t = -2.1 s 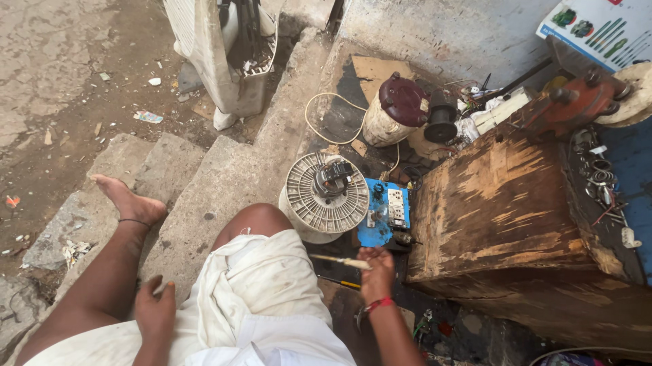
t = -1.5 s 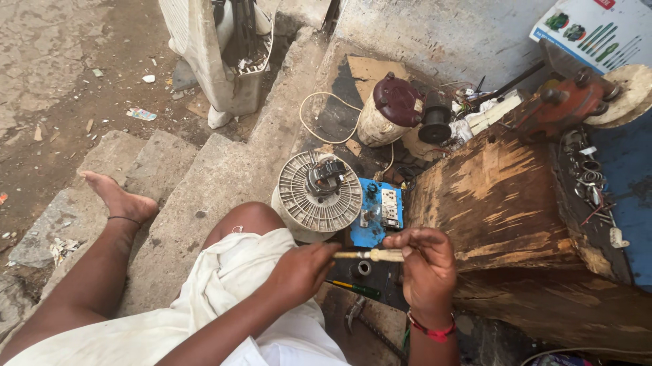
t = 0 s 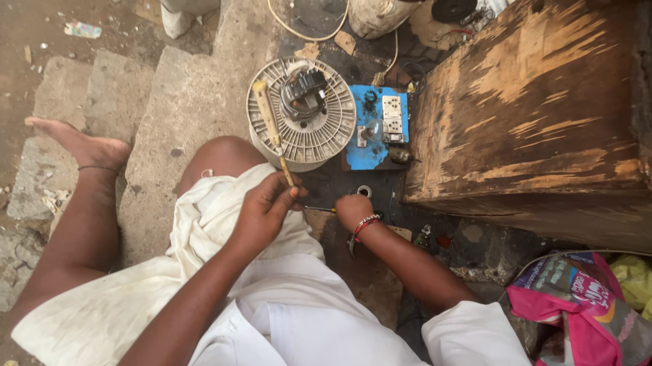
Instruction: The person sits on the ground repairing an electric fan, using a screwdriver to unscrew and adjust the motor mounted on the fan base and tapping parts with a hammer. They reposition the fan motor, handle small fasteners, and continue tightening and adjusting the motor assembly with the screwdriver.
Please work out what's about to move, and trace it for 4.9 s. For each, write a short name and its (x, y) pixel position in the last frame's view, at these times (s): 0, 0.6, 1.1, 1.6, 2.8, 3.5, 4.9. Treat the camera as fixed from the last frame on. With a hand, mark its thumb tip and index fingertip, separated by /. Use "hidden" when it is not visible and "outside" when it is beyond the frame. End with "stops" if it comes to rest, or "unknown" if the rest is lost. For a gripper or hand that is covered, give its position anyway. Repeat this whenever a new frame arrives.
cream-handled screwdriver: (275, 137) (290, 174) (334, 204) (336, 218) stops
green-handled screwdriver with yellow shaft: (334, 210) (336, 203) (384, 182) (332, 193) (191, 224) (183, 214) (238, 216)
left hand: (295, 190)/(299, 181) (318, 200)/(319, 195) (346, 231)/(347, 229) (318, 185)/(317, 172) (45, 154)/(106, 168) outside/(95, 186) (128, 137)/(201, 159)
right hand: (338, 204)/(338, 207) (336, 197)/(337, 195) (379, 186)/(383, 180) (338, 197)/(331, 190) (220, 221)/(210, 228) (220, 209)/(209, 212) (267, 207)/(254, 240)

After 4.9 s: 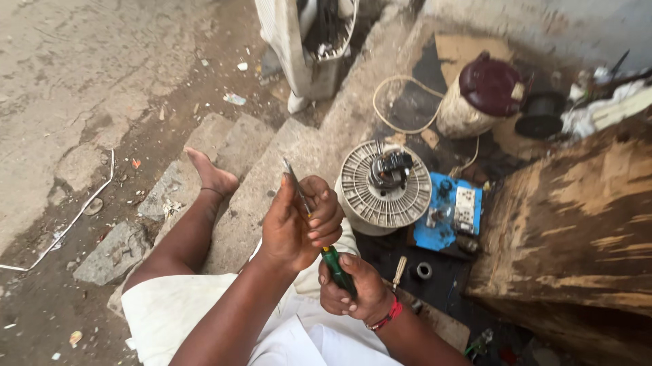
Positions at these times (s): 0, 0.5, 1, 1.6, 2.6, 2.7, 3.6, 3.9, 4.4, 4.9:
green-handled screwdriver with yellow shaft: (328, 252) (346, 239) (353, 231) (387, 234) (364, 248) (363, 249) (377, 266) (379, 267) (375, 257) (419, 240)
left hand: (282, 175)/(322, 200) (309, 165)/(341, 193) (318, 169)/(339, 190) (332, 167)/(339, 184) (333, 252)/(325, 242) (320, 250)/(311, 247) (331, 273)/(344, 255) (333, 274)/(353, 252) (333, 257)/(351, 236) (379, 246)/(382, 228)
right hand: (346, 255)/(328, 280) (353, 251)/(339, 267) (347, 242)/(354, 236) (387, 246)/(379, 241) (372, 259)/(366, 249) (373, 259)/(367, 249) (393, 266)/(383, 269) (395, 265)/(385, 268) (393, 255)/(378, 257) (461, 246)/(447, 233)

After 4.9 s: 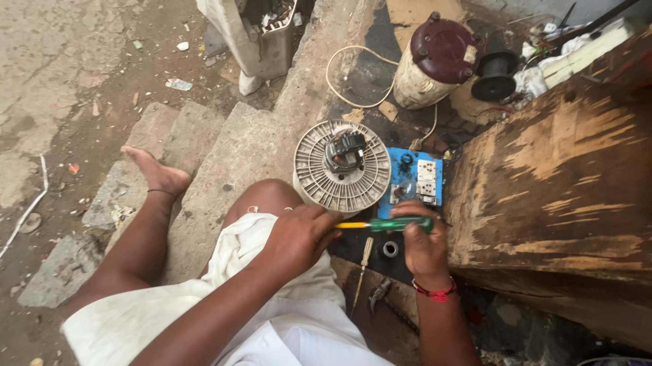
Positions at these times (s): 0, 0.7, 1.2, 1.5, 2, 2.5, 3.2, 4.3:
green-handled screwdriver with yellow shaft: (374, 225) (400, 158) (378, 137) (372, 134) (368, 133) (367, 133) (358, 129) (354, 134)
left hand: (334, 236)/(335, 216) (334, 185)/(317, 146) (342, 178)/(327, 132) (343, 179)/(328, 135) (344, 179)/(329, 137) (344, 177)/(330, 136) (345, 177)/(330, 136) (340, 173)/(332, 143)
right hand: (415, 226)/(401, 213) (474, 142)/(438, 144) (437, 116)/(410, 123) (426, 112)/(404, 118) (418, 112)/(399, 117) (416, 110)/(398, 116) (401, 108)/(391, 113) (383, 121)/(363, 131)

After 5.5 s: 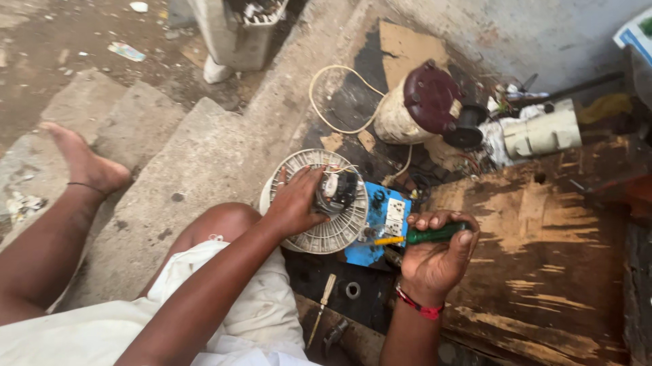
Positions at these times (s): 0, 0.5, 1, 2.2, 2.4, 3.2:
green-handled screwdriver with yellow shaft: (410, 238) (412, 210) (402, 200) (390, 200) (388, 200) (394, 195)
right hand: (467, 237)/(457, 219) (460, 205)/(465, 200) (441, 195)/(448, 187) (421, 203)/(426, 190) (420, 209)/(418, 193) (444, 188)/(418, 186)

